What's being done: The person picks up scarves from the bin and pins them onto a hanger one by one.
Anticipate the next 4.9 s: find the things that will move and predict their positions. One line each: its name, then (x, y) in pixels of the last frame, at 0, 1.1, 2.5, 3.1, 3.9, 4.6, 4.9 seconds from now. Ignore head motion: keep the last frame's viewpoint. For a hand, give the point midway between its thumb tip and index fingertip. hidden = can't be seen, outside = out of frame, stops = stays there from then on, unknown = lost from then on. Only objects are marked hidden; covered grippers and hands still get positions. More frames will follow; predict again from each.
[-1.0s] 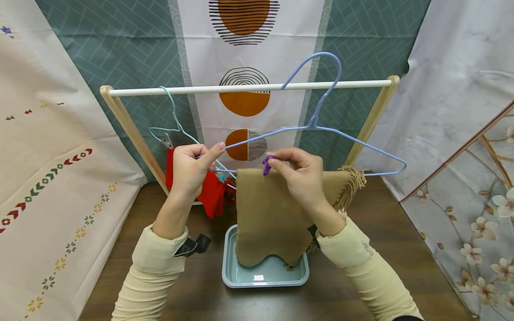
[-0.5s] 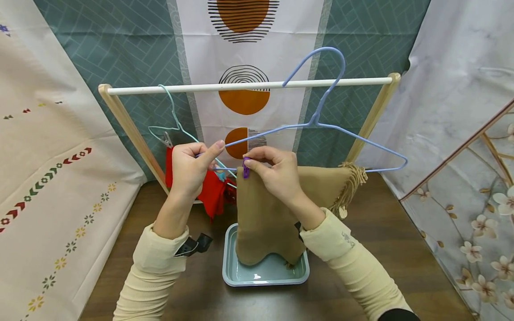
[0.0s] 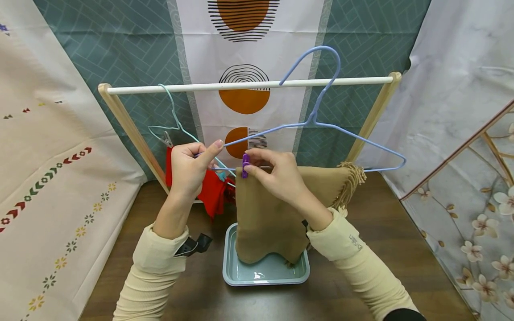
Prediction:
blue wire hanger: (311, 123) (303, 117) (299, 113) stops
red clothespin: hidden hidden (374, 272) (374, 272) (372, 273) (373, 229) (374, 219)
left hand: (212, 155) (204, 153) (198, 152) stops
right hand: (242, 162) (300, 185) (361, 222) (372, 247) (375, 266) (376, 224) (382, 212)

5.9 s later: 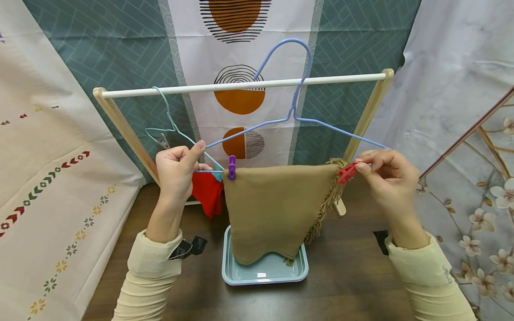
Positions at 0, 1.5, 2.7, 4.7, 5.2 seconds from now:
blue wire hanger: (292, 118) (295, 125) (295, 129) hidden hidden
red clothespin: (349, 171) (332, 164) (332, 168) hidden hidden
left hand: (191, 157) (189, 160) (194, 162) (192, 201) (211, 232)
right hand: (364, 169) (344, 159) (361, 155) unknown

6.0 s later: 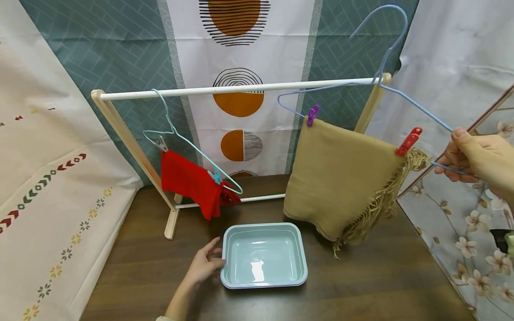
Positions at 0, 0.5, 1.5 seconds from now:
blue wire hanger: (377, 83) (346, 88) (303, 95)
tan fringed scarf: (345, 180) (328, 182) (296, 179)
purple clothespin: (312, 115) (295, 120) (266, 121)
red clothespin: (409, 142) (375, 142) (330, 142)
right hand: (452, 151) (410, 149) (354, 147)

